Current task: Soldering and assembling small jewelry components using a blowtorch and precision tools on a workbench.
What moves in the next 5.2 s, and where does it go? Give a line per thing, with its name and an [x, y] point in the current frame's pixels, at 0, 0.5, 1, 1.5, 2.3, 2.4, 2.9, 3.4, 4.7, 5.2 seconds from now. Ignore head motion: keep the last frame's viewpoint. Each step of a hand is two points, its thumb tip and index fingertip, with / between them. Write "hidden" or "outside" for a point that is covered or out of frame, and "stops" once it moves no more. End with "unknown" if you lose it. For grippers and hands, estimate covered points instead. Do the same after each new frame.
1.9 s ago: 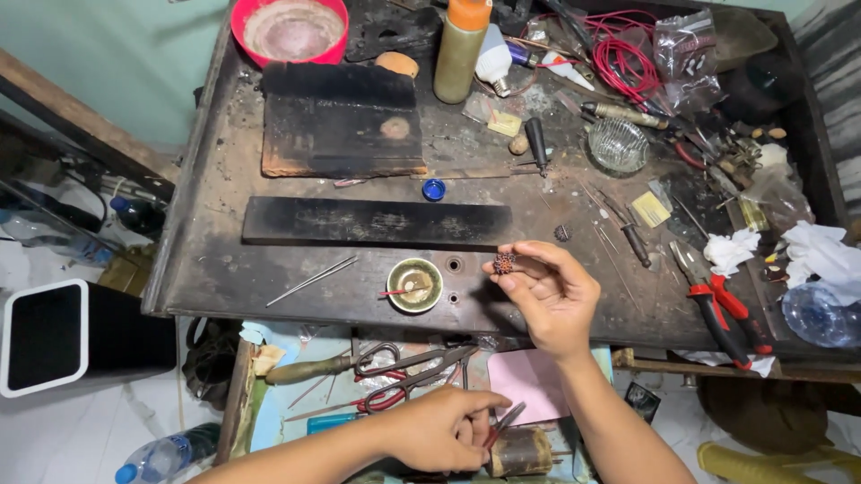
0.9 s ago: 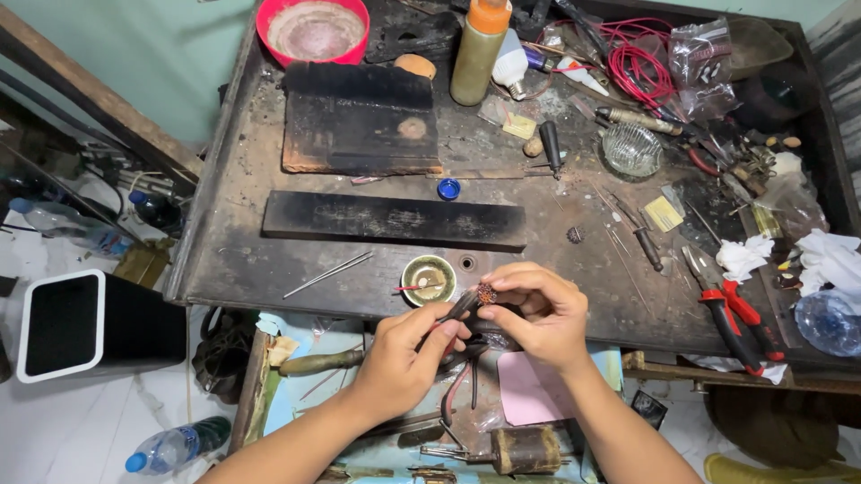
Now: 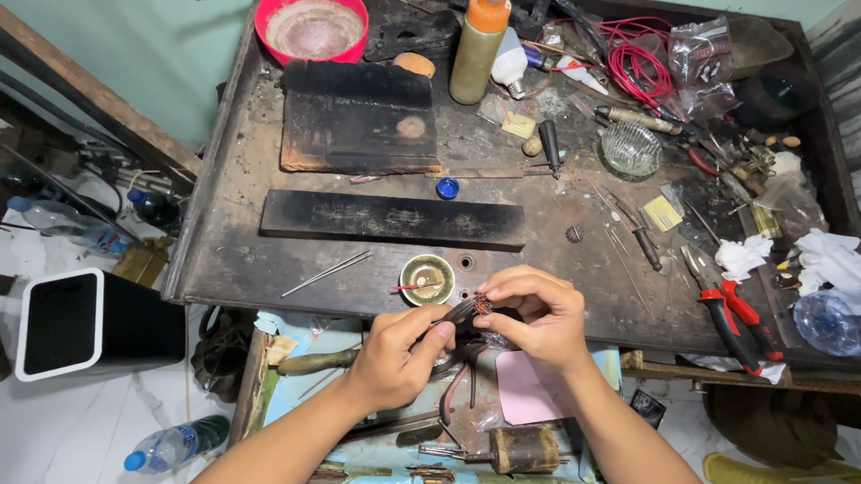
small red-handled pliers: [452, 319] [451, 323] [451, 324] [455, 335] stops
left hand: [447, 327]/[452, 335] [446, 331]/[450, 334] [451, 331]/[464, 339] [455, 339]/[465, 352] [455, 343]/[458, 359] [456, 343]/[461, 357] [455, 336]/[467, 345] [454, 338]/[465, 338] [453, 338]/[462, 346] [452, 339]/[455, 356]
right hand: [476, 322]/[491, 301] [476, 327]/[491, 306] [485, 313]/[484, 292] [496, 311]/[484, 298] [493, 320]/[482, 302] [493, 318]/[482, 302] [489, 319]/[501, 306] [485, 322]/[489, 304] stops

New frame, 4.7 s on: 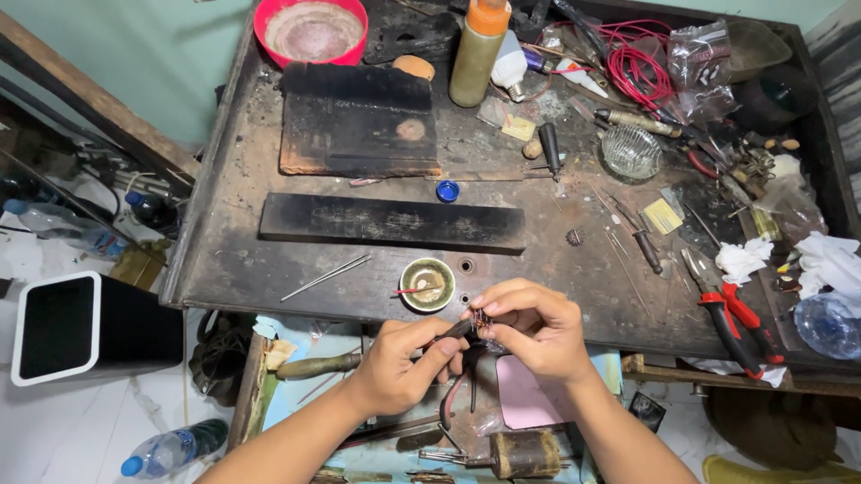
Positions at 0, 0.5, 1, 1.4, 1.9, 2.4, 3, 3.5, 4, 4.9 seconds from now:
small copper wire jewelry piece: [480, 320] [481, 321] [486, 311] [485, 314] [484, 319] [480, 321] [480, 322] [481, 321] [484, 302] [480, 308]
left hand: [454, 343]/[463, 350] [453, 343]/[456, 360] [458, 345]/[467, 349] [455, 345]/[464, 345] [456, 347]/[465, 349] [454, 344]/[464, 350] [454, 346]/[459, 358] [455, 345]/[463, 354] [456, 343]/[466, 349] [463, 352]/[482, 353]
right hand: [483, 328]/[490, 315] [483, 328]/[488, 317] [487, 326]/[497, 308] [485, 331]/[498, 311] [480, 332]/[494, 316] [477, 337]/[489, 318] [478, 336]/[487, 320] [480, 333]/[486, 316] [492, 314]/[490, 294] [494, 307]/[477, 294]

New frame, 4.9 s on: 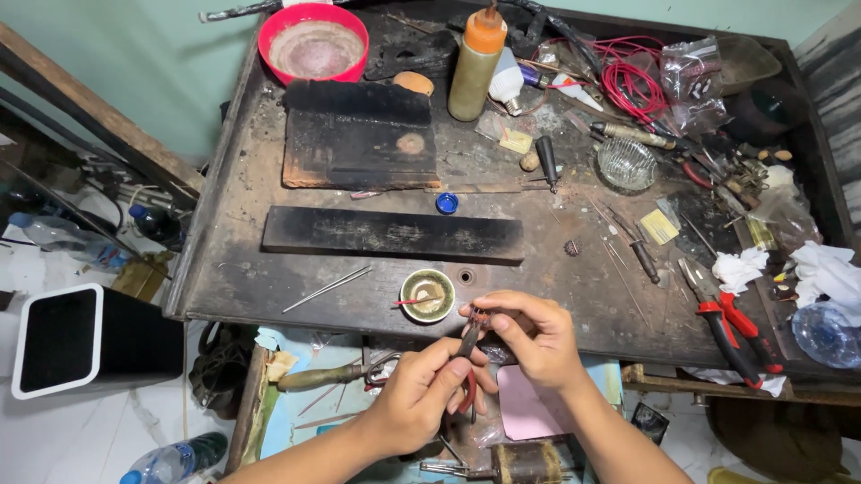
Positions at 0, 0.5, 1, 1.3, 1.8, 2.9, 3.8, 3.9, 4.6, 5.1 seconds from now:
left hand: [465, 363]/[483, 363] [462, 361]/[480, 366] [463, 362]/[479, 369] [461, 360]/[474, 377] [463, 360]/[472, 382] [464, 362]/[479, 372] [466, 362]/[478, 379] stops

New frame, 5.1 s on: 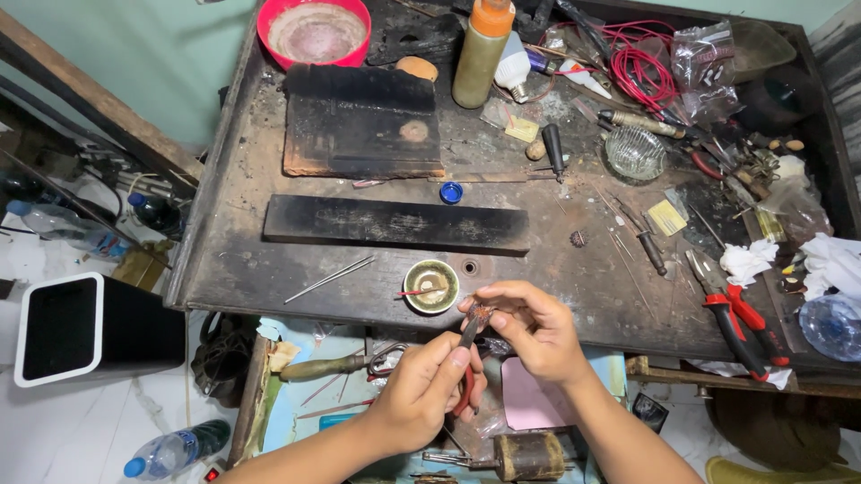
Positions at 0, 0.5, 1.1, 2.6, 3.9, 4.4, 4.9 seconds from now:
small copper wire jewelry piece: [480, 312] [488, 300] [486, 294] [488, 310] [490, 313] stops
left hand: [466, 353]/[478, 372] [469, 353]/[485, 368] [466, 349]/[483, 360] [463, 347]/[475, 346] [462, 348]/[474, 340] [462, 348]/[469, 353] [462, 349]/[464, 357]
right hand: [493, 317]/[481, 294] [486, 313]/[490, 283] [494, 308]/[495, 286] [487, 324]/[497, 305] [491, 325]/[501, 311] [490, 328]/[500, 316] [487, 334]/[501, 315]

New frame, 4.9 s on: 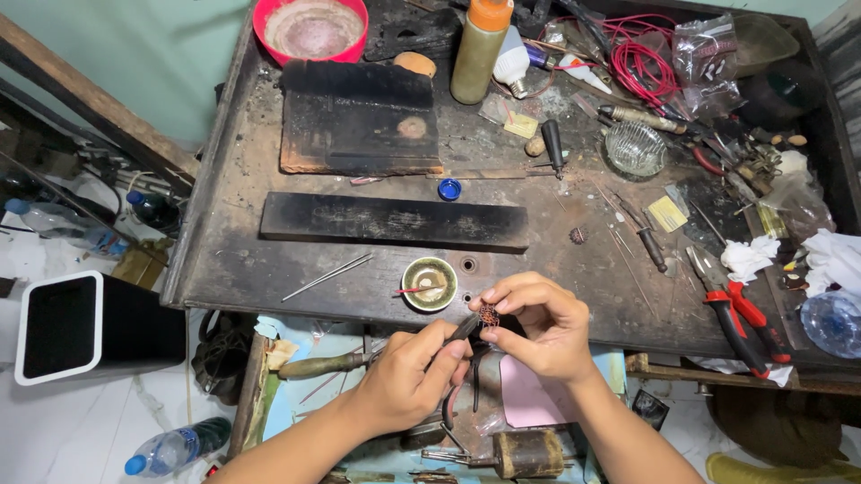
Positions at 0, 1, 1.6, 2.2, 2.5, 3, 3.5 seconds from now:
small red-handled pliers: [460, 333] [466, 347] [467, 348] [467, 350] [465, 340] [460, 335] [459, 335]
left hand: [460, 347]/[462, 356] [468, 355]/[478, 370] [471, 359]/[474, 373] [470, 359]/[461, 380] [467, 352]/[477, 359] [461, 347]/[471, 352] [460, 347]/[458, 365]
right hand: [485, 333]/[499, 314] [498, 317]/[484, 304] [498, 321]/[486, 307] [498, 322]/[486, 310] [500, 321]/[502, 306] [491, 327]/[502, 314] [486, 327]/[495, 315]

